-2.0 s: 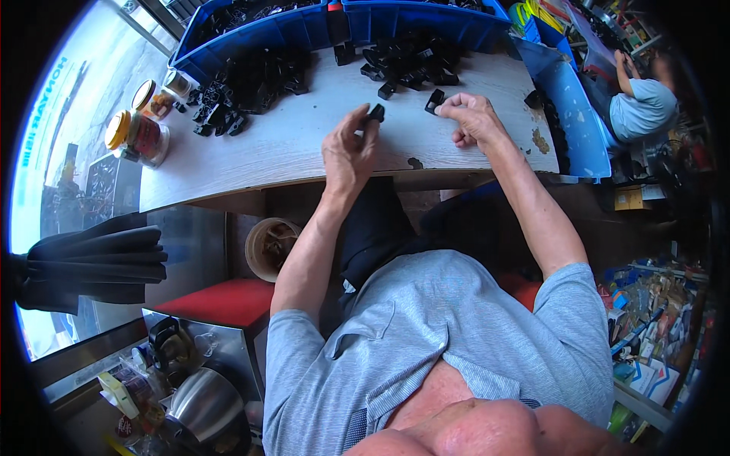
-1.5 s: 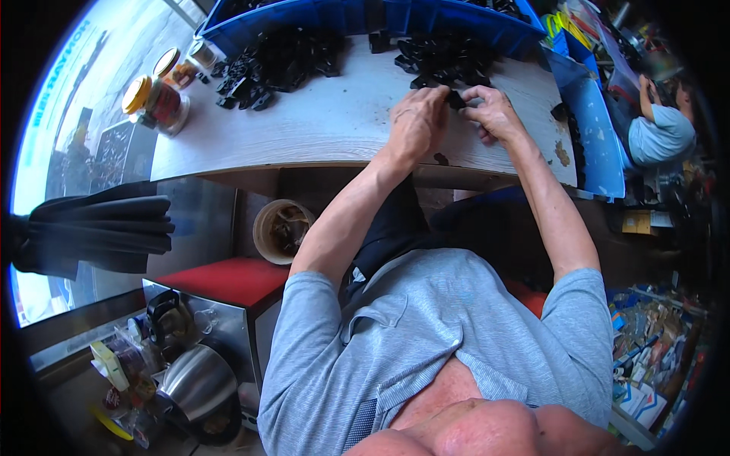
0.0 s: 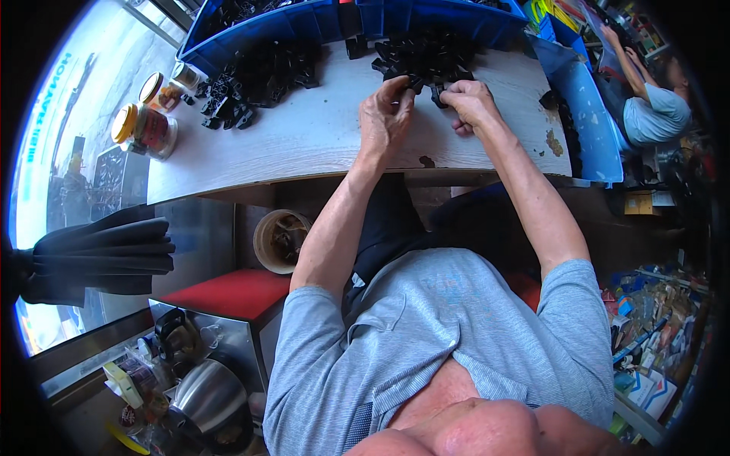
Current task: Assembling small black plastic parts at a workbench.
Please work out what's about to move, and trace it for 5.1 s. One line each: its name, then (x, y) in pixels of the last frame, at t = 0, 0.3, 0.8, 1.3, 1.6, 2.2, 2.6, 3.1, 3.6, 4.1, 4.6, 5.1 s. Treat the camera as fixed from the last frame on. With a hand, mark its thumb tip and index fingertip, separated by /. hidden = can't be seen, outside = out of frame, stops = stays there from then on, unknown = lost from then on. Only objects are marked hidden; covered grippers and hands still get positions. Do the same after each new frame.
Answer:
small black plastic insert: (414, 85) (428, 93) (432, 105) hidden hidden hidden hidden hidden hidden hidden hidden hidden
black plastic housing: (439, 96) (433, 109) (440, 107) (451, 109) (448, 109) (474, 97) (507, 91) (538, 87) stops
small black plastic insert: hidden hidden hidden hidden hidden hidden (329, 83) (357, 92) (373, 82) (423, 88) (420, 105) hidden
black plastic housing: hidden hidden hidden hidden hidden hidden hidden hidden (468, 85) (430, 96) (427, 105) (423, 108)
left hand: (410, 92)/(406, 79) (416, 99)/(421, 84) (421, 109)/(429, 94) (425, 122)/(446, 102) (421, 127)/(442, 102) (302, 86)/(306, 65) (318, 90)/(316, 77) (348, 102)/(346, 95) (365, 91)/(368, 78) (422, 94)/(420, 83) (409, 110)/(419, 99) (402, 113)/(420, 100)
right hand: (440, 93)/(444, 96) (437, 106)/(438, 104) (442, 116)/(438, 106) (446, 118)/(438, 103) (442, 117)/(435, 104) (473, 102)/(478, 95) (521, 86)/(525, 85) (461, 79)/(468, 77) (462, 96)/(470, 96) (428, 104)/(431, 107) (420, 117)/(417, 101) (423, 117)/(417, 102)

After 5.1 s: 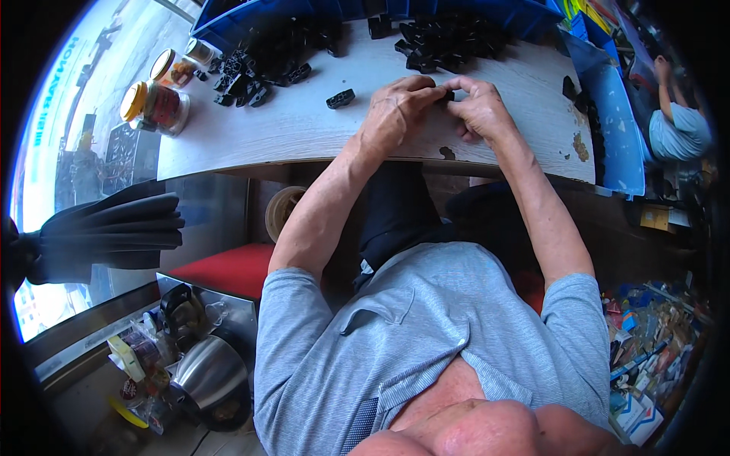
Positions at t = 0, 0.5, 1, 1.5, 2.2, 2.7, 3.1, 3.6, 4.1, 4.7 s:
black plastic housing: (448, 96) (453, 97) (443, 97) (550, 86) (563, 84) stops
small black plastic insert: (340, 99) (340, 99) (340, 99) (353, 87) (392, 82) (391, 84) (389, 83) (433, 86) hidden hidden
black plastic housing: hidden hidden hidden hidden hidden (455, 63) (459, 55) (448, 97) (466, 100) (457, 98)
left hand: (426, 99)/(446, 87) (425, 113)/(446, 88) (415, 101)/(421, 78) (346, 99)/(348, 81) (384, 92)/(385, 79) (383, 93)/(383, 77) (381, 91)/(382, 77) (421, 92)/(427, 77) (442, 107)/(462, 92) (434, 118)/(452, 84)
right hand: (448, 104)/(443, 88) (443, 104)/(440, 90) (444, 102)/(446, 91) (542, 74)/(547, 79) (442, 49)/(459, 60) (452, 54)/(462, 60) (455, 55)/(462, 59) (453, 105)/(455, 93) stops

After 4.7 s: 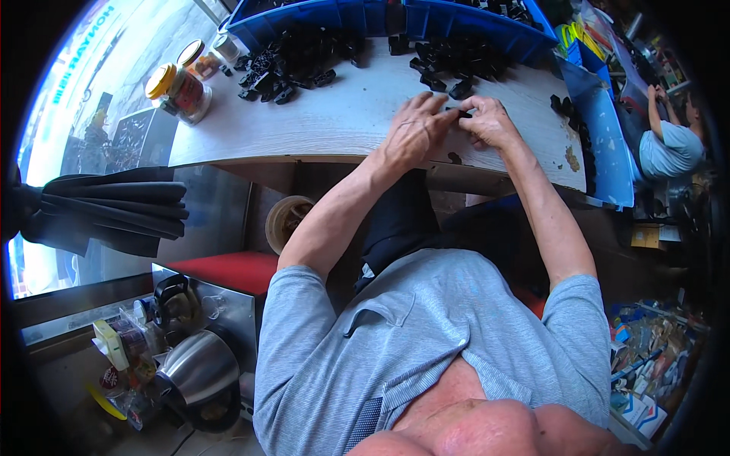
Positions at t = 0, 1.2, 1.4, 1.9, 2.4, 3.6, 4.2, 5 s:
black plastic housing: (463, 113) (555, 97) stops
small black plastic insert: hidden (400, 98) (410, 100) (445, 93) (437, 99) hidden hidden hidden
black plastic housing: (461, 90) (461, 90) (461, 91) (449, 104) (445, 103) (460, 110) (452, 104) (527, 97)
left hand: (441, 131)/(459, 100) (387, 110)/(394, 94) (398, 109)/(404, 94) (441, 98)/(442, 86) (431, 102)/(437, 89) (437, 122)/(456, 105) (308, 97)/(303, 83) (322, 101)/(325, 90)
right hand: (460, 120)/(459, 111) (466, 99)/(466, 76) (461, 100)/(462, 82) (446, 104)/(446, 99) (447, 106)/(450, 95) (455, 117)/(454, 106) (455, 111)/(462, 105) (527, 101)/(530, 105)

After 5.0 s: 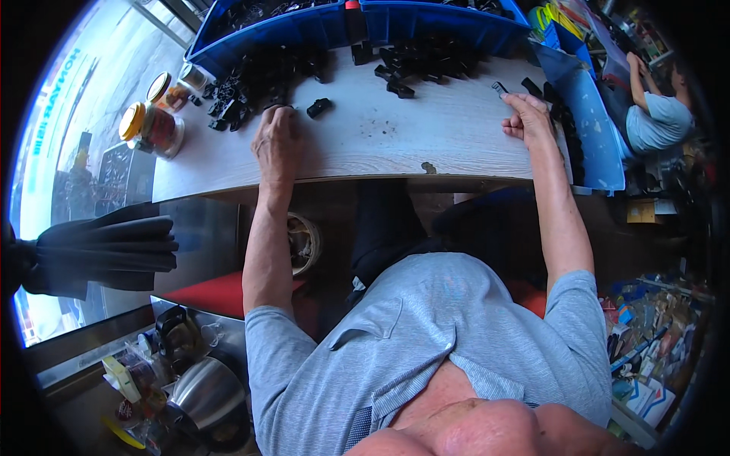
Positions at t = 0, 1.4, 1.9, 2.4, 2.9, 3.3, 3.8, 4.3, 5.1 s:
small black plastic insert: (285, 109) (355, 111) (403, 107) hidden hidden hidden hidden hidden hidden
black plastic housing: (400, 89) (395, 99) (409, 108) (407, 110) (409, 108) (412, 105) (537, 95) hidden hidden
small black plastic insert: (319, 108) (319, 108) (319, 108) (319, 108) (319, 108) (322, 107) (326, 105) (326, 95) (378, 101)
left hand: (289, 122)/(290, 111) (351, 119)/(347, 102) (396, 115)/(401, 100) (393, 115)/(401, 102) (390, 125)/(402, 103) (343, 109)/(336, 87) (324, 109)/(320, 95) (324, 102)/(321, 92) (377, 109)/(372, 92)
right hand: (501, 93)/(506, 97) (402, 107)/(406, 103) (411, 115)/(407, 100) (413, 117)/(409, 104) (409, 119)/(404, 103) (415, 114)/(422, 104) (530, 90)/(535, 91) (452, 85)/(458, 80) (421, 102)/(434, 107)

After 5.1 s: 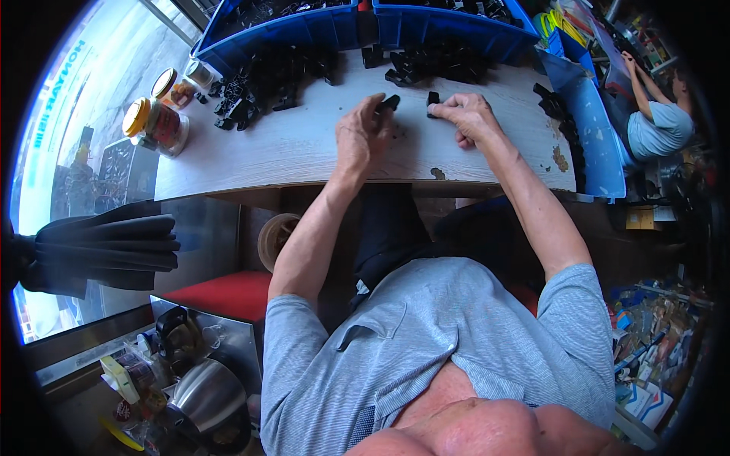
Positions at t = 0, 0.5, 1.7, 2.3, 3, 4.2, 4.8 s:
small black plastic insert: (389, 105) (434, 103) hidden hidden hidden hidden hidden
black plastic housing: (433, 104) (442, 105) (446, 107) (434, 111) (544, 92) hidden hidden
small black plastic insert: hidden hidden hidden hidden (327, 103) (378, 112) (440, 107)
black plastic housing: hidden hidden hidden hidden hidden (455, 89) (447, 109)
left hand: (387, 112)/(383, 96) (429, 112)/(431, 100) (426, 115)/(438, 104) (364, 105)/(374, 84) (320, 114)/(327, 95) (370, 122)/(375, 105) (429, 110)/(442, 98)
right hand: (431, 107)/(442, 112) (440, 115)/(436, 94) (440, 116)/(439, 106) (437, 118)/(440, 108) (507, 92)/(511, 93) (458, 93)/(464, 90) (454, 116)/(447, 103)

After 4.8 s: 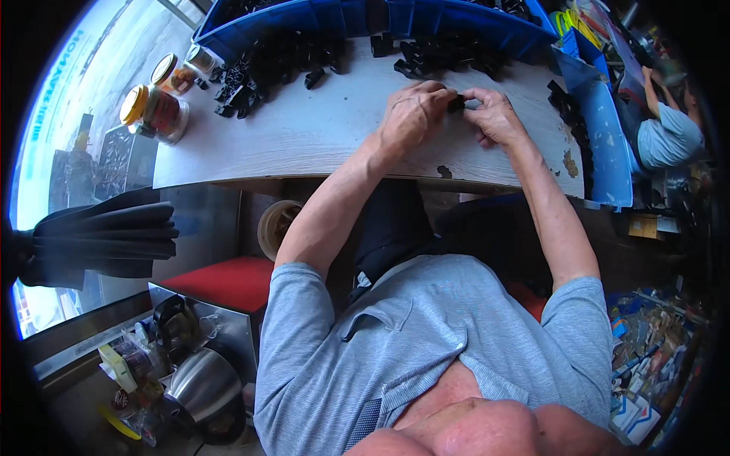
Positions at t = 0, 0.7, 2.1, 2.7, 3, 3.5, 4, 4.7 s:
small black plastic insert: (314, 78) (314, 78) (363, 88) (387, 95) (398, 111) (432, 99) hidden hidden
black plastic housing: hidden hidden hidden (488, 93) (486, 92) (466, 104) (477, 109) hidden
left hand: (440, 104)/(454, 92) (435, 113)/(447, 89) (360, 95)/(363, 81) (390, 110)/(392, 99) (390, 116)/(394, 102) (424, 108)/(429, 93) (450, 111)/(466, 100) (442, 118)/(453, 103)
right hand: (465, 112)/(459, 97) (459, 113)/(459, 102) (489, 76)/(495, 76) (499, 96)/(503, 97) (490, 97)/(495, 85) (472, 113)/(473, 102) (470, 117)/(465, 104) (468, 120)/(468, 105)

